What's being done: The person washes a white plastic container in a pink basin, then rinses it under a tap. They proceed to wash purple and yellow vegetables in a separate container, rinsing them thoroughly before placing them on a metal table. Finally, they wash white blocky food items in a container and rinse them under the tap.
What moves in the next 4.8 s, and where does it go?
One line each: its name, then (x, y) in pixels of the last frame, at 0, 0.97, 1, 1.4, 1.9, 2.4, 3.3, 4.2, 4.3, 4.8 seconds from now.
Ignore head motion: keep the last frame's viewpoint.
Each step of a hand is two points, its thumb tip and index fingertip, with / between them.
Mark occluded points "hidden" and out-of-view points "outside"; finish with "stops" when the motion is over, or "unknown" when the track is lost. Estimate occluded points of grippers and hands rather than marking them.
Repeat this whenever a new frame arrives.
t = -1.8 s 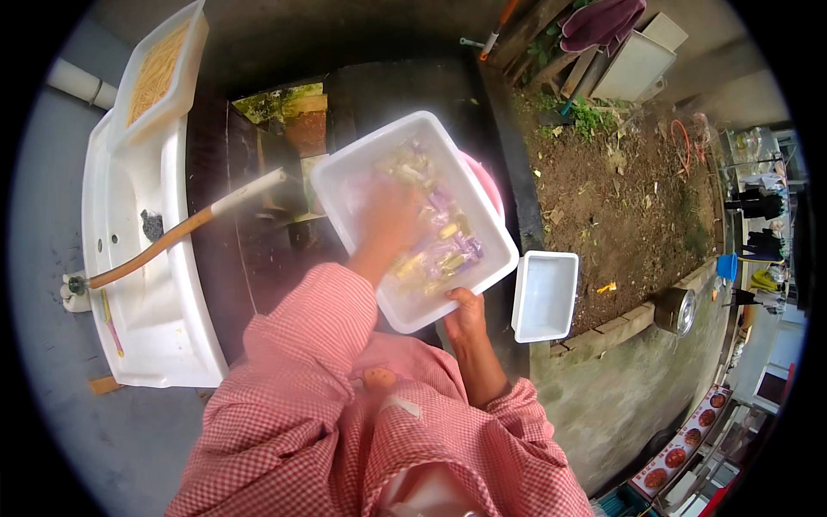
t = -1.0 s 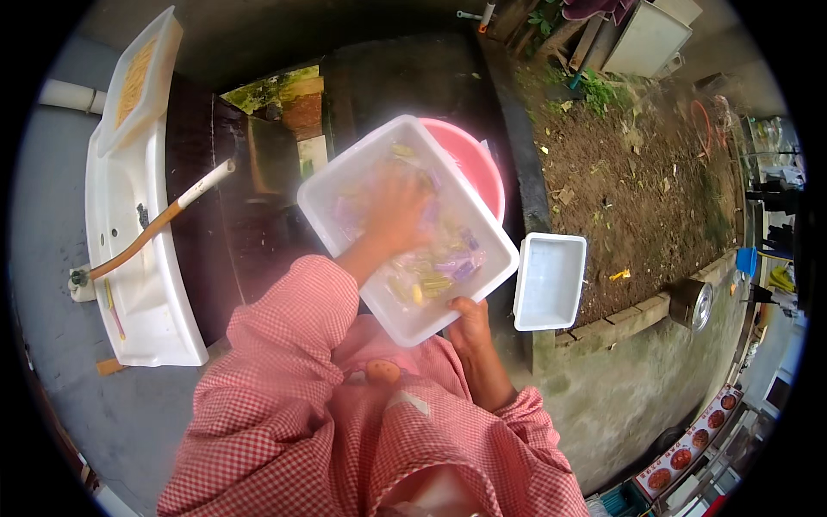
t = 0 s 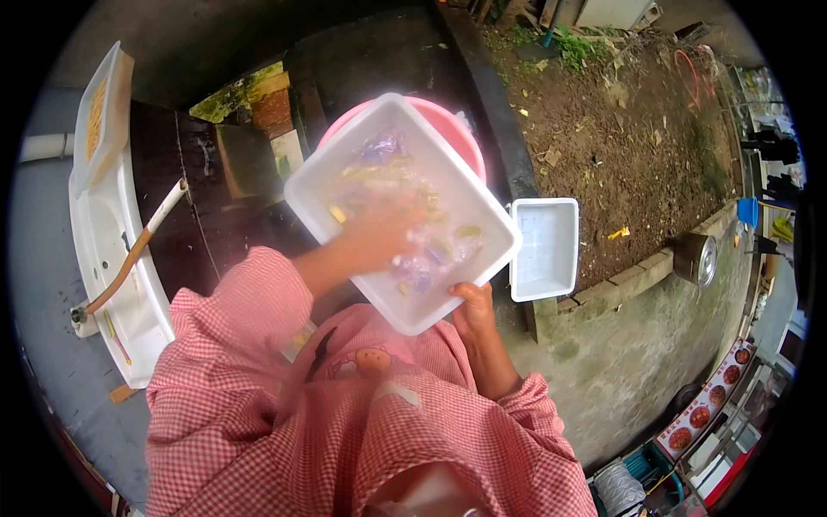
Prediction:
white plastic container of purple and yellow pieces: (402, 213) (431, 241) (433, 241) (449, 241) (435, 247) (427, 241) (436, 249) (435, 253) (433, 248) (431, 263)
left hand: (394, 262)/(427, 239) (430, 214)/(431, 185) (431, 219)/(434, 190) (452, 213)/(445, 182) (442, 229)/(440, 197) (432, 229)/(428, 198) (446, 247)/(441, 215) (448, 254)/(441, 221) (445, 247)/(439, 211) (435, 261)/(430, 228)
right hand: (450, 288)/(453, 257) (489, 300)/(486, 276) (491, 301)/(487, 277) (507, 298)/(501, 277) (493, 295)/(491, 274) (485, 278)/(481, 264) (490, 258)/(490, 261) (482, 248)/(492, 251) (486, 244)/(493, 245) (488, 271)/(486, 270)

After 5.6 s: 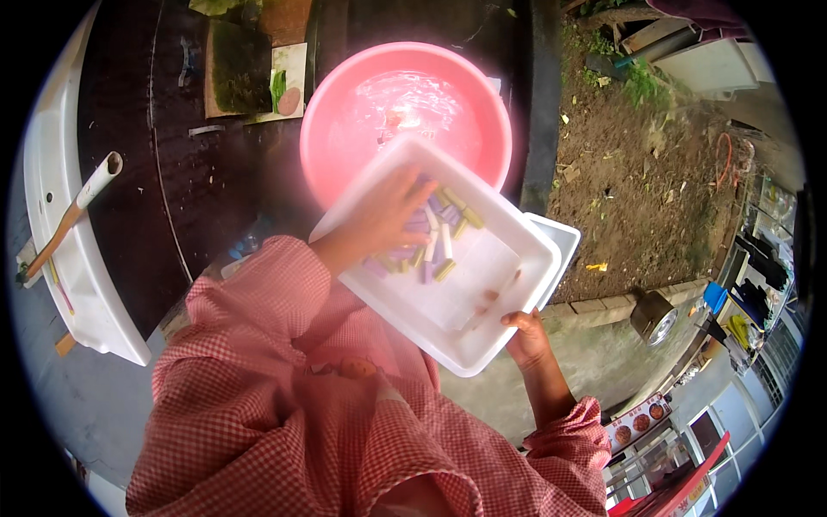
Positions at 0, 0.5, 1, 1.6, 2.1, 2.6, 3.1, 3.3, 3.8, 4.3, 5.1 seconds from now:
white plastic container of purple and yellow pieces: (435, 255) (428, 266) (418, 268) (423, 263) (424, 195) (316, 142) (266, 142) (287, 116) (328, 96) (342, 74) (353, 73)
small metal tap handle: (23, 274) (23, 274) (23, 274) (23, 274) (23, 274) (23, 277) (24, 256) (26, 252) (26, 251) (25, 254) (25, 261)
left hand: (425, 236)/(437, 184) (430, 256)/(443, 212) (421, 261)/(434, 220) (427, 250)/(448, 212) (259, 312)/(249, 312) unknown
right hand: (505, 321)/(504, 281) (497, 316)/(489, 289) (479, 313)/(478, 291) (481, 325)/(479, 296) (473, 303)/(491, 247) (350, 268)/(369, 207) (288, 286)/(336, 205) (307, 268)/(347, 189) (328, 246)/(351, 173) (332, 215)/(374, 143) (342, 208)/(381, 139)

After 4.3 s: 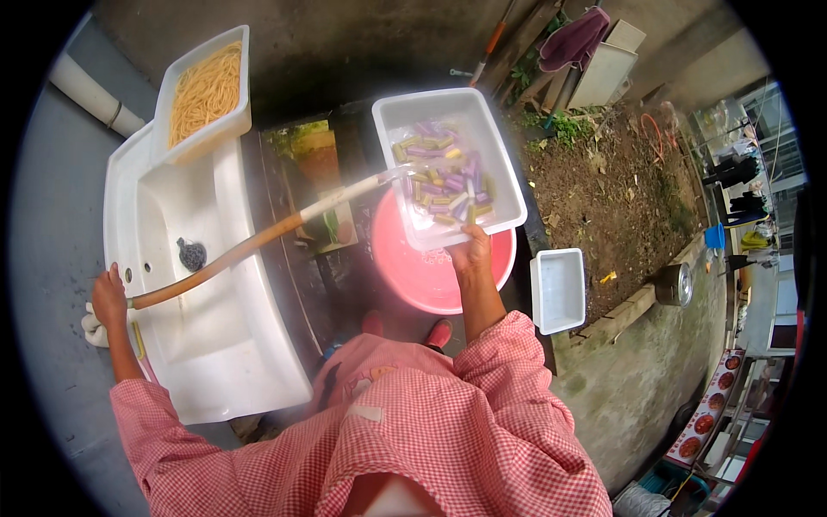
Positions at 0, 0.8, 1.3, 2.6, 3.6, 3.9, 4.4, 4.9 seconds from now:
white plastic container of purple and yellow pieces: (448, 167) (448, 168) (447, 174) (514, 261) (642, 443) (651, 455) (669, 462) (685, 456)
small metal tap handle: (106, 308) (106, 314) (109, 311) (136, 340) hidden hidden hidden hidden
left hand: (112, 263)/(115, 286) (114, 270)/(108, 267) (112, 272)/(109, 267) (309, 286)/(313, 269) (619, 443)/(624, 432) (643, 444)/(645, 437) (663, 450)/(663, 446) (682, 442)/(682, 441)
right hand: (464, 227)/(464, 199) (464, 228)/(463, 200) (462, 233)/(460, 205) (525, 330)/(525, 302) (610, 467)/(607, 459) (604, 498)/(601, 492) (646, 485)/(644, 482) (666, 472)/(664, 472)

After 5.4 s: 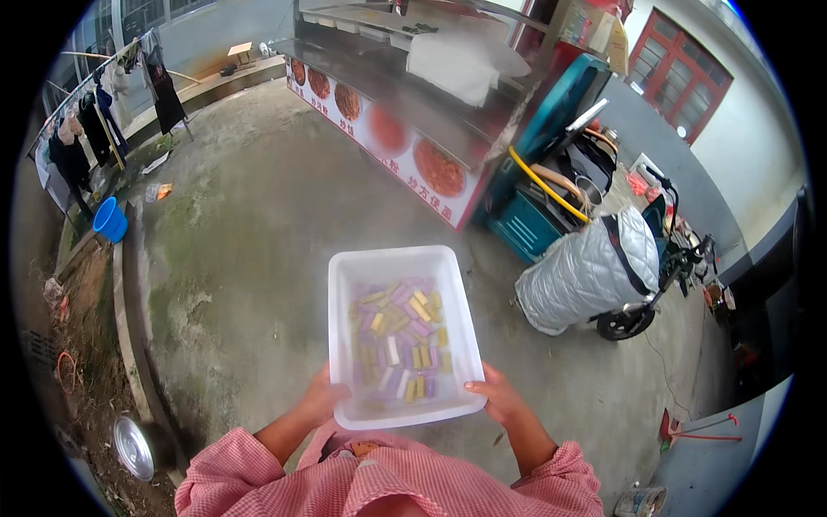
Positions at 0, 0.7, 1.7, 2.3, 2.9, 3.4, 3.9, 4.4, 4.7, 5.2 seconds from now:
white plastic container of purple and yellow pieces: (404, 337) (407, 135) (431, 91) (420, 89) (423, 73) stops
white cloth cover: (455, 67) (455, 67) (455, 67) (455, 67) (460, 64) (452, 53) stops
left hand: (348, 388)/(353, 356) (363, 149)/(370, 143) (392, 76)/(393, 79) (363, 92)/(364, 94) (410, 81)/(412, 89) (409, 56)/(408, 53) (436, 39)/(436, 34) (386, 80)/(388, 76) (353, 108)/(354, 105) (311, 229)/(312, 232)
right hand: (463, 384)/(460, 359) (441, 169)/(441, 156) (445, 107)/(451, 107) (444, 93)/(449, 95) (434, 89)/(431, 91) (456, 89)/(458, 89) (493, 52)/(498, 54) (475, 54)/(484, 48) (400, 93)/(398, 90) (334, 190)/(333, 194)

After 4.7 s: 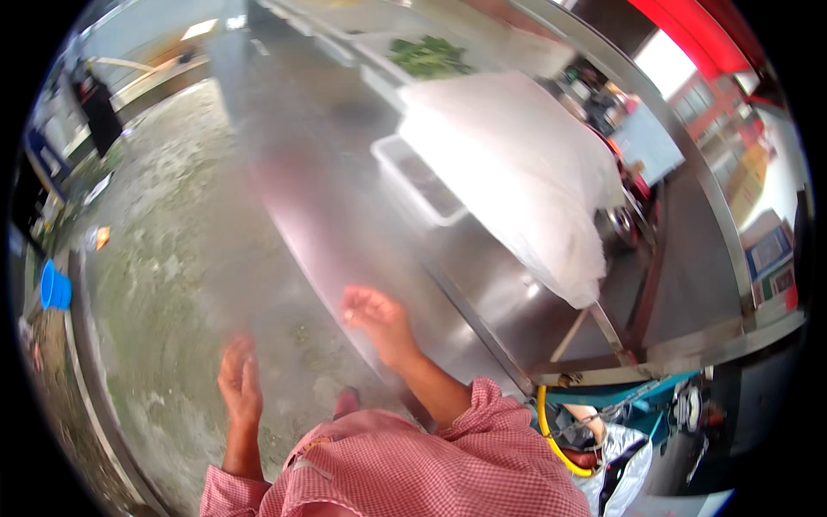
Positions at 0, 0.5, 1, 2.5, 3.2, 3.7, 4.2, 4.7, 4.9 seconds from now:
left hand: (253, 359)/(254, 343) outside outside outside unknown
right hand: (350, 313)/(349, 293) (261, 491)/(261, 485) outside unknown

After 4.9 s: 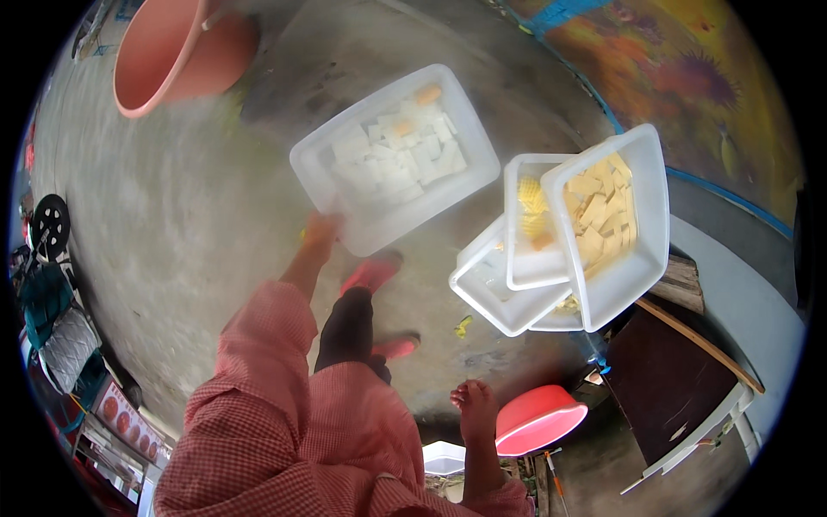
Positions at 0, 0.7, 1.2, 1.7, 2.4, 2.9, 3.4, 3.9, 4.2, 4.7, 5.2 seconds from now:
white plastic container of white food blocks: (394, 159) (376, 346) (466, 462) (487, 493) (490, 504) outside outside outside (514, 508) (509, 510) (485, 513)
left hand: (342, 218)/(336, 218) (315, 347)/(320, 342) (385, 435)/(381, 430) (411, 465)/(407, 455) (442, 473)/(445, 464) (462, 502)/(457, 493) (464, 502)/(463, 498) (483, 494)/(478, 490) (510, 491)/(508, 488) (508, 504)/(507, 498) (510, 500)/(513, 494)
right hand: (472, 385)/(467, 385) (423, 351)/(455, 325) (460, 421)/(471, 404) (500, 461)/(531, 456) (455, 486)/(486, 477) (461, 489)/(487, 486) (463, 497)/(483, 492) (468, 494)/(481, 488) (485, 499)/(495, 496) (483, 506)/(481, 498) (457, 511)/(459, 505)

